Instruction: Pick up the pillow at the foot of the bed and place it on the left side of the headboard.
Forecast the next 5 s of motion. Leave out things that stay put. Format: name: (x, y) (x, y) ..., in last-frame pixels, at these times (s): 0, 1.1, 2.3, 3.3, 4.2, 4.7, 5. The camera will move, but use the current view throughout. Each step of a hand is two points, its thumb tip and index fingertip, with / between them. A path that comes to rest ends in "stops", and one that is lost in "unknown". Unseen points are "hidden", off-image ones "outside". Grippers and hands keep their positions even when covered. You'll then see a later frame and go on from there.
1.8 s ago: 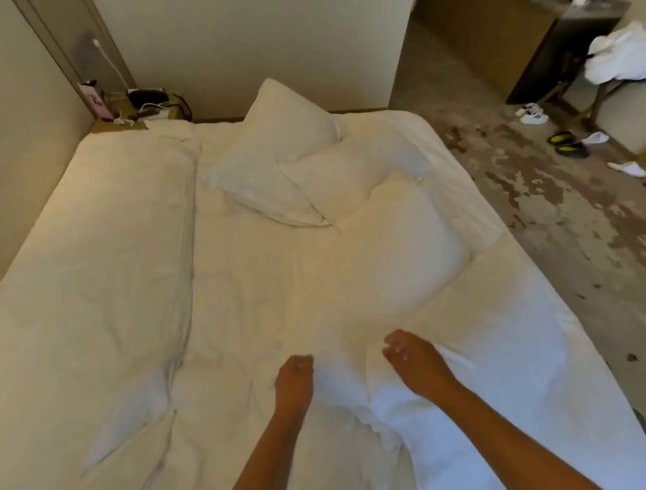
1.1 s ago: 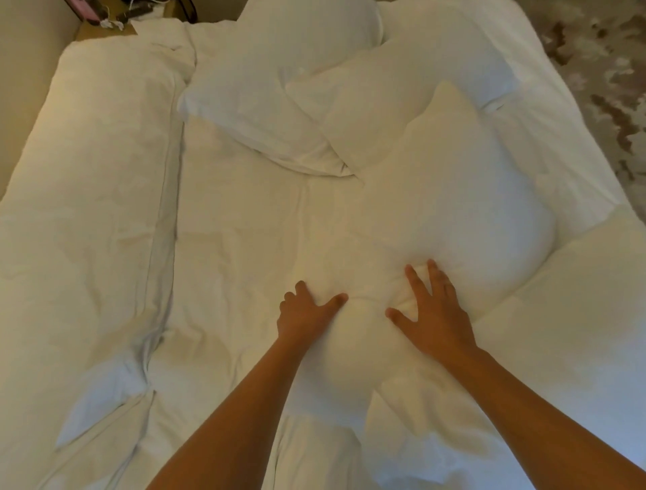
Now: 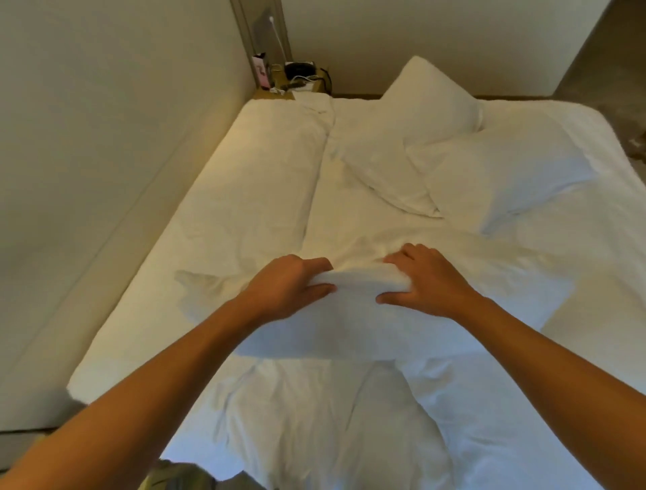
large white pillow: (373, 298) (344, 304) (195, 395) (242, 376) (225, 382) (149, 352) (100, 345)
left hand: (334, 283)/(329, 276) (263, 266)/(262, 272) (100, 296)/(112, 303) (179, 307)/(183, 312) (150, 312)/(153, 323) (41, 260)/(62, 262) (3, 279)/(25, 280)
right hand: (379, 298)/(388, 262) (398, 250)/(406, 260) (301, 305)/(300, 321) (335, 305)/(342, 314) (332, 313)/(334, 307) (270, 248)/(270, 258) (220, 260)/(222, 275)

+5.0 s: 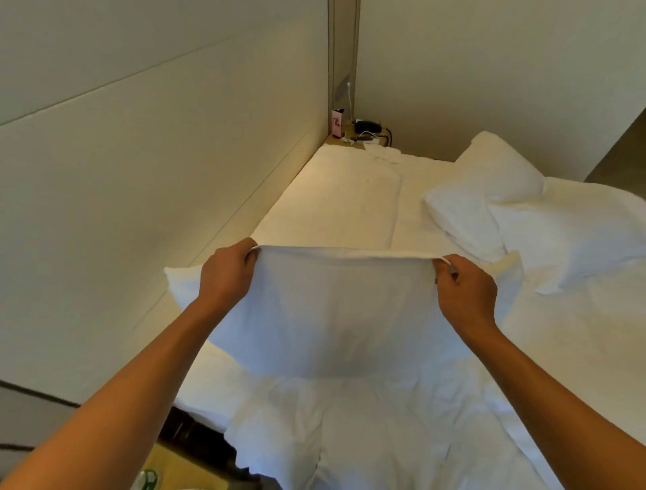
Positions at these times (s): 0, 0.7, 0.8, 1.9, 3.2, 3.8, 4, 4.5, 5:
large white pillow: (343, 311) (302, 298) (305, 296) (321, 276) (231, 237) (215, 235) (197, 228) (199, 232) (190, 229)
left hand: (251, 247)/(258, 252) (244, 272)/(247, 274) (244, 272)/(246, 279) (237, 246)/(239, 257) (163, 231)/(164, 242) (149, 230)/(154, 236) (124, 220)/(135, 228) (182, 267)/(161, 249) (199, 271)/(185, 260)
right hand: (444, 258)/(435, 271) (389, 272)/(393, 273) (392, 272)/(395, 273) (383, 228)/(378, 228) (273, 163)/(273, 169) (250, 169)/(248, 174) (229, 157)/(228, 164) (222, 258)/(223, 243) (245, 275)/(251, 268)

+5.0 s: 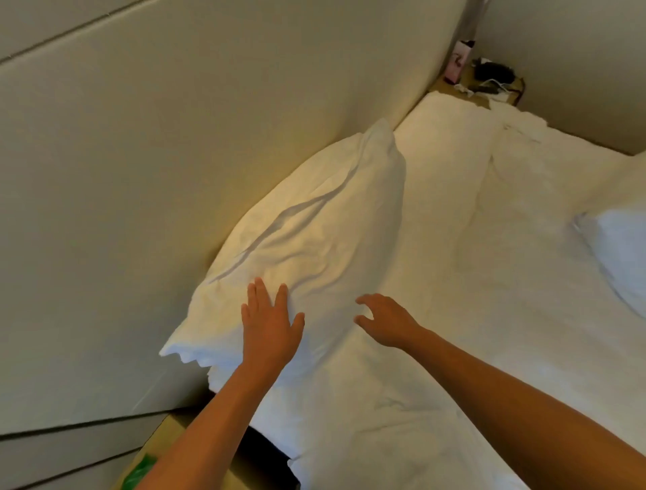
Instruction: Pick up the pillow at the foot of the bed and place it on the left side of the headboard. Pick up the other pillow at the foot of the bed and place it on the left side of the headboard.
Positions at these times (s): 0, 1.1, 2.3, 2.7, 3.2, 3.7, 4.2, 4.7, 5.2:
large white pillow: (301, 253) hidden hidden hidden hidden (263, 221) stops
left hand: (301, 311)/(281, 284) outside outside outside outside outside outside outside outside
right hand: (355, 316)/(358, 299) outside outside outside outside outside outside outside outside

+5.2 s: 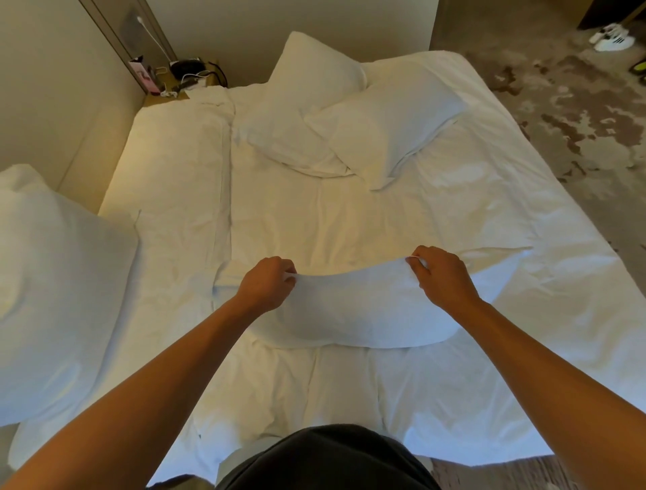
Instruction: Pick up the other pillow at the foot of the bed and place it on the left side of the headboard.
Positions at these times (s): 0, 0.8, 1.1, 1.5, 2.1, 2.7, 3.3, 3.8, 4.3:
white pillow: (361, 303) (365, 306) (352, 307) (280, 295) (122, 339) (147, 376) (149, 364) (164, 346) (143, 334)
left hand: (290, 275)/(291, 277) (291, 281)/(291, 292) (274, 274)/(274, 288) (178, 257)/(187, 268) outside/(12, 341) (57, 366)/(60, 381) (64, 353)/(62, 370) (72, 338)/(76, 352) (46, 326)/(49, 337)
right hand: (411, 258)/(417, 270) (424, 278)/(428, 280) (418, 267)/(418, 277) (352, 223)/(350, 233) (196, 253)/(202, 269) (213, 305)/(218, 308) (211, 289)/(217, 291) (213, 272)/(219, 279) (187, 250)/(193, 261)

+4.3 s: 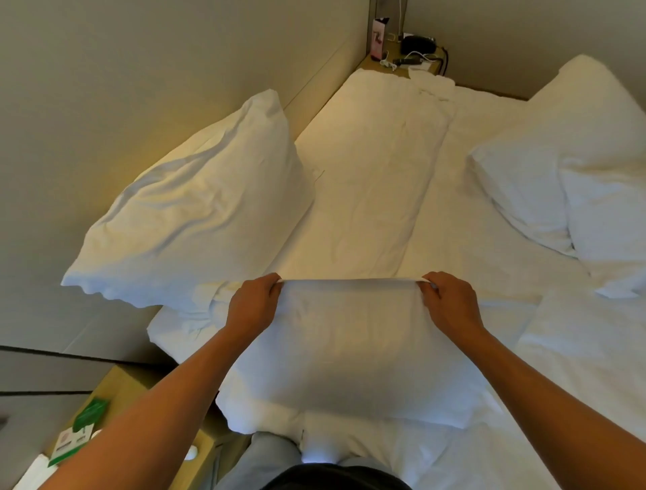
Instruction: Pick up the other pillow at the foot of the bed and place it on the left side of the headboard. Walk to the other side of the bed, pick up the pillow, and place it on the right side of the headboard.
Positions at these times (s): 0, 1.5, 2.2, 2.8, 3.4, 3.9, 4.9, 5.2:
white pillow: (353, 346) (261, 229) (259, 229) (240, 220) (233, 214) (215, 209) (254, 245) hidden
left hand: (277, 282)/(277, 295) (221, 257)/(228, 268) (216, 244)/(225, 254) (218, 238)/(208, 231) (237, 277)/(224, 241) (214, 265)/(207, 230) (394, 398)/(394, 390) outside
right hand: (427, 281)/(424, 293) (314, 175)/(316, 181) (307, 168)/(309, 172) (279, 205)/(288, 180) (262, 237)/(300, 226) (242, 226)/(283, 217) outside/(439, 485) outside

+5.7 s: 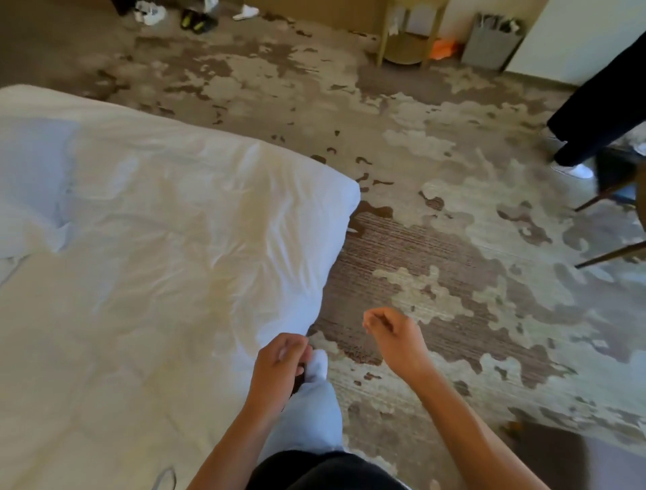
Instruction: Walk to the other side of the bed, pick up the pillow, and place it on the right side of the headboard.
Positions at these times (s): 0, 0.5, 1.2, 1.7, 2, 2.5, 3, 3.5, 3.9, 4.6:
left hand: (304, 342)/(310, 352) (408, 159)/(413, 167) (397, 31)/(403, 34) outside outside outside outside outside outside outside
right hand: (370, 318)/(365, 328) (443, 183)/(440, 187) (425, 38)/(423, 41) outside outside outside outside outside outside outside

